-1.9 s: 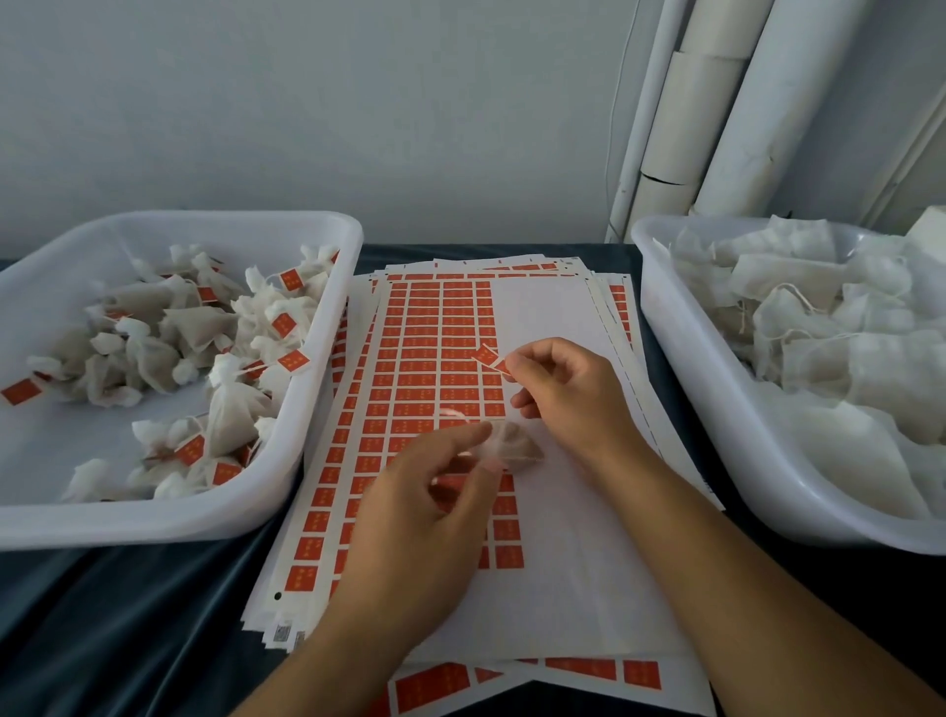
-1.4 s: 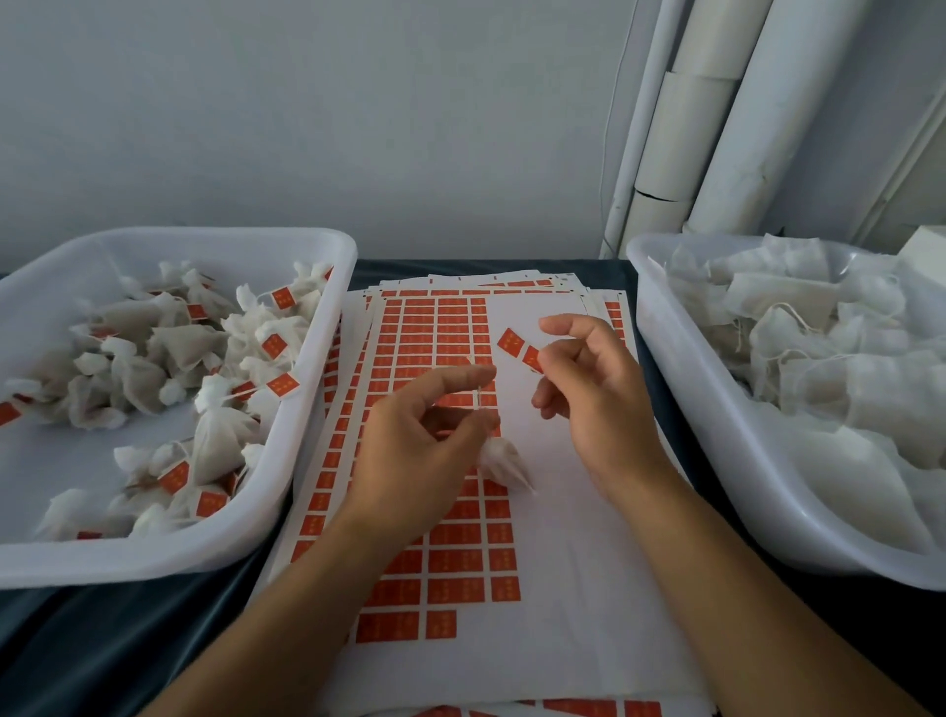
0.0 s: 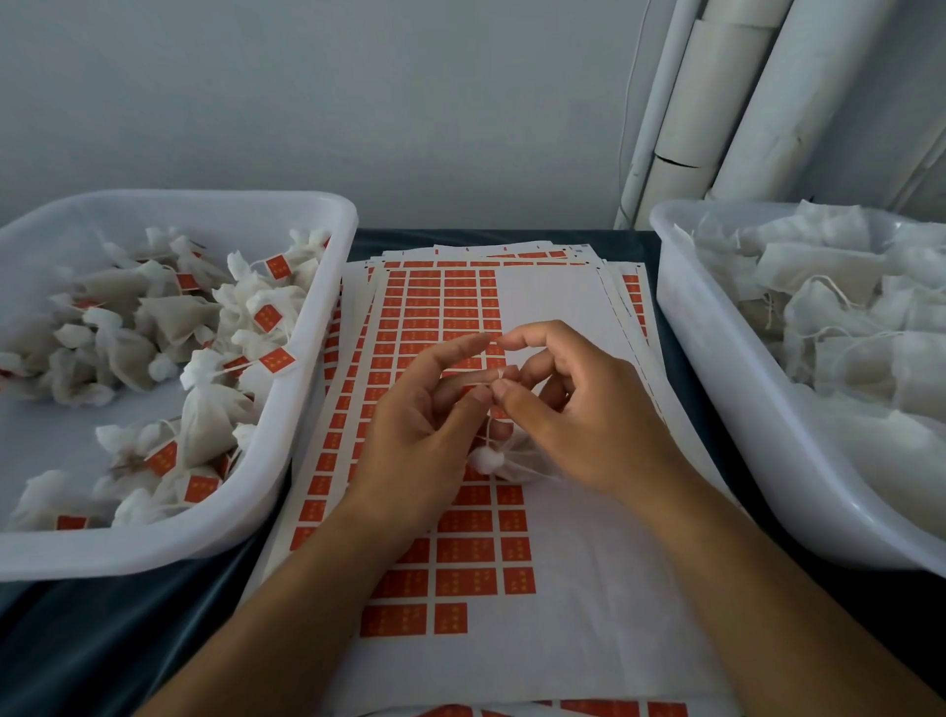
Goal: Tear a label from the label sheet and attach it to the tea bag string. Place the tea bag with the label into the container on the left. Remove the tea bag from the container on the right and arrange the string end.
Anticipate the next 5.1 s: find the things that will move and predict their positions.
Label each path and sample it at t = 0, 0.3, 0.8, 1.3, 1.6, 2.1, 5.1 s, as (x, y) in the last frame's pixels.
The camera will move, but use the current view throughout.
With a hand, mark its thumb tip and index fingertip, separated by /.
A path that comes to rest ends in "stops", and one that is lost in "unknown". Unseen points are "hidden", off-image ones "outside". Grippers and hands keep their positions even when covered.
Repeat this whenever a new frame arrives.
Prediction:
white tea bag with string: (511, 460) (511, 460) (510, 456) (494, 457) (453, 422) (447, 422) hidden
orange folding label: (498, 362) (482, 386) (493, 376) (511, 357) (505, 360) (505, 368) hidden
left hand: (486, 382)/(494, 335) (493, 386)/(482, 328) (503, 392)/(485, 336) (509, 388)/(494, 327) (508, 375)/(495, 340) (498, 374)/(492, 356) (467, 380)/(442, 345)
right hand: (492, 384)/(498, 337) (494, 382)/(497, 373) (505, 362)/(507, 354) (521, 341)/(533, 325) (514, 342)/(529, 320) (506, 350)/(522, 325) (405, 199)/(430, 225)

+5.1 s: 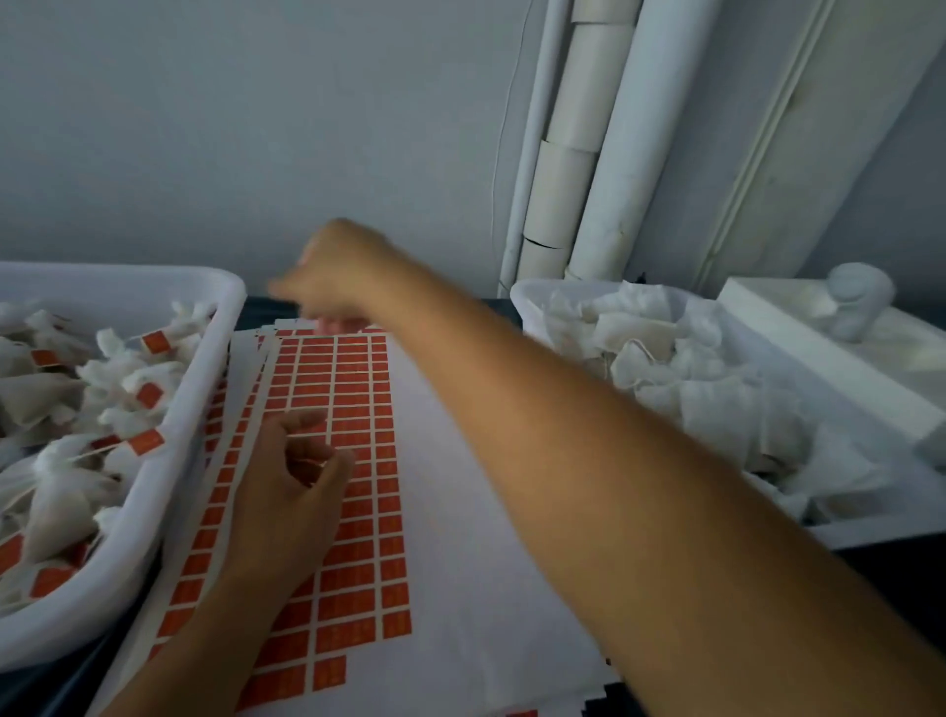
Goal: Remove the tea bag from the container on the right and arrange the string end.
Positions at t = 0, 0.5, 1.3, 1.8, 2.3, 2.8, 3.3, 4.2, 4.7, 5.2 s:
white tea bag with string: (643, 368) (643, 368) (593, 294) (341, 389) (366, 443) (386, 470) (381, 477) (363, 473) (311, 420) (323, 433)
left hand: (350, 442)/(325, 412) (355, 445)/(328, 413) (355, 441)/(331, 412) (281, 397)/(360, 396) (361, 431)/(363, 431) (385, 452)/(386, 457) (412, 471)/(400, 489) (357, 423)/(418, 460) (301, 432)/(346, 425) (363, 439)/(354, 480)
right hand: (286, 286)/(310, 308) (606, 333)/(610, 341) (565, 231)/(625, 249) (297, 240)/(354, 333) (384, 373)/(374, 368) (378, 405)/(364, 421) (428, 351)/(410, 357) (372, 396)/(354, 393) (335, 468)/(327, 478) (382, 411)/(372, 421)

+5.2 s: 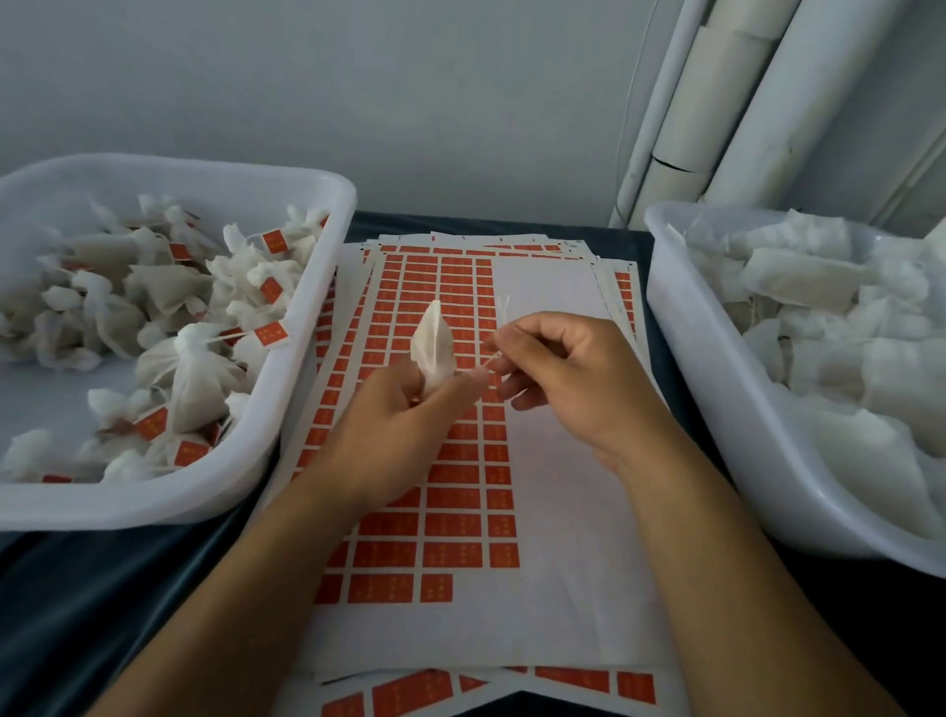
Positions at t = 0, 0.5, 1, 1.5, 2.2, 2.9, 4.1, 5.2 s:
white tea bag with string: (433, 349) (455, 378) (476, 393) (499, 411) (474, 400) (484, 390) (504, 374) (509, 395)
left hand: (481, 358)/(464, 401) (489, 389)/(465, 422) (508, 398)/(515, 418) (473, 372)/(500, 437) (453, 361)/(497, 391) (430, 322)/(494, 383) (473, 347)/(484, 363) (470, 364)/(461, 340)
right hand: (500, 331)/(487, 341) (478, 353)/(472, 362) (456, 381)/(449, 385) (480, 365)/(458, 353) (476, 394)/(468, 372) (457, 392)/(454, 366) (489, 331)/(467, 342) (481, 347)/(457, 357)

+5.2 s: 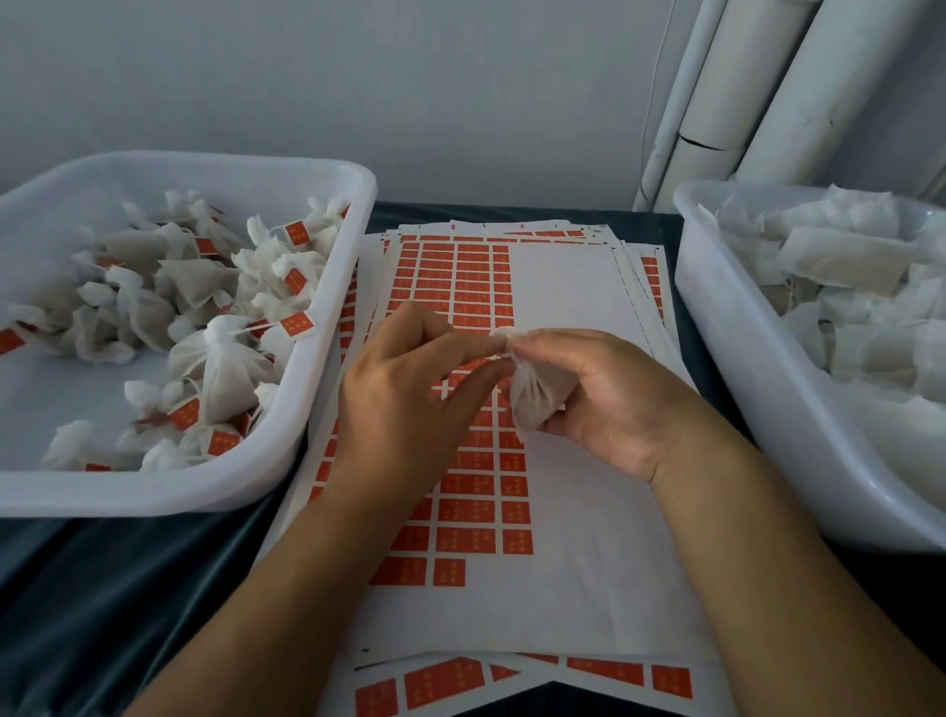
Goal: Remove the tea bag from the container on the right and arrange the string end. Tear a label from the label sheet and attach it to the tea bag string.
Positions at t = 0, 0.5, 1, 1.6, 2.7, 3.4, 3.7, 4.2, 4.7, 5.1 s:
white tea bag with string: (537, 384) (524, 389) (520, 373) (517, 373) (532, 362) (514, 395) (507, 405) (538, 426) stops
left hand: (496, 353)/(486, 328) (491, 367)/(490, 387) (458, 361)/(459, 363) (448, 351)/(465, 354) (426, 325)/(426, 319) (427, 326)/(454, 336) (442, 353)/(429, 329) (453, 652)/(477, 535) (450, 678)/(468, 566) (455, 679)/(466, 589)
right hand: (507, 335)/(482, 346) (497, 337)/(498, 366) (502, 327)/(479, 326) (473, 371)/(454, 343) (488, 368)/(474, 304) (497, 375)/(482, 333) (488, 387)/(483, 341) (510, 439)/(541, 359) (538, 504)/(563, 404) (506, 581)/(515, 486)

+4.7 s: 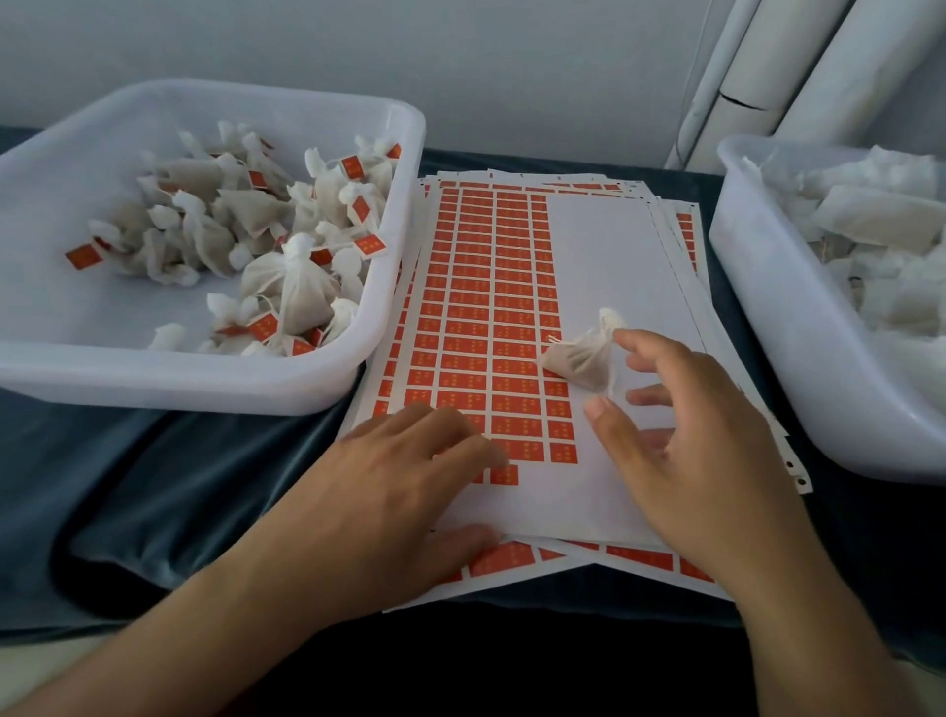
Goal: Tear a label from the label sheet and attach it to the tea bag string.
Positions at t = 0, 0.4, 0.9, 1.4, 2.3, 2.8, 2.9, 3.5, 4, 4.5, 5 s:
white tea bag with string: (582, 356) (582, 356) (582, 356) (582, 356) (582, 356) (582, 356) (582, 356) (582, 356) (582, 356) (591, 376) (590, 382)
orange folding label: (492, 475) (492, 475) (492, 475) (492, 475) (477, 452) (441, 403) (446, 412) (618, 259) (608, 249) stops
left hand: (516, 542)/(526, 462) (518, 545)/(523, 481) (510, 482)/(491, 479) (521, 453)/(503, 421) (534, 455)/(523, 445) (485, 393)/(475, 411) (491, 373)/(478, 398) (613, 302)/(602, 258) (588, 283)/(596, 254) (593, 277)/(561, 357) (594, 345)/(610, 336)
right hand: (596, 406)/(614, 329) (574, 458)/(571, 396) (544, 506)/(522, 553) (543, 430)/(520, 406) (543, 444)/(519, 425) (535, 455)/(501, 455) (533, 459)/(496, 476) (640, 241)/(612, 262) (626, 230)/(618, 244) (639, 235)/(626, 247) (645, 233)/(631, 247)

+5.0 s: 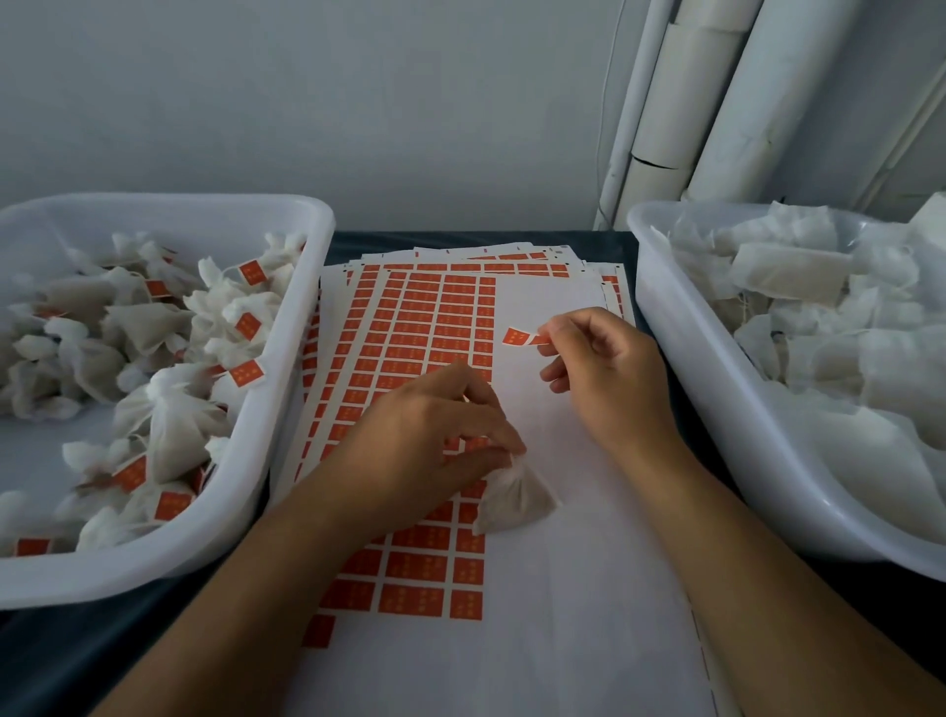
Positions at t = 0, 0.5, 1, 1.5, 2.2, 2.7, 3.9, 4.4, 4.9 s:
white tea bag with string: (511, 495) (504, 453) (482, 438) (463, 440) (489, 437) (464, 454) (445, 500) (447, 484) (449, 466)
orange folding label: (529, 339) (528, 329) (532, 314) (490, 342) (503, 336) (477, 360) (408, 475) (400, 500) (512, 342)
left hand: (514, 449)/(531, 435) (504, 380)/(518, 404) (472, 350)/(487, 375) (454, 346)/(467, 366) (462, 354)/(480, 372) (452, 370)/(471, 379) (458, 364)/(460, 385) (454, 359)/(478, 398) (467, 351)/(486, 376)
right hand: (558, 318)/(548, 331) (546, 327)/(548, 322) (555, 321)/(544, 303) (509, 352)/(496, 341) (523, 347)/(511, 330) (497, 370)/(481, 352) (436, 452)/(423, 440) (426, 471)/(411, 466) (536, 337)/(528, 315)

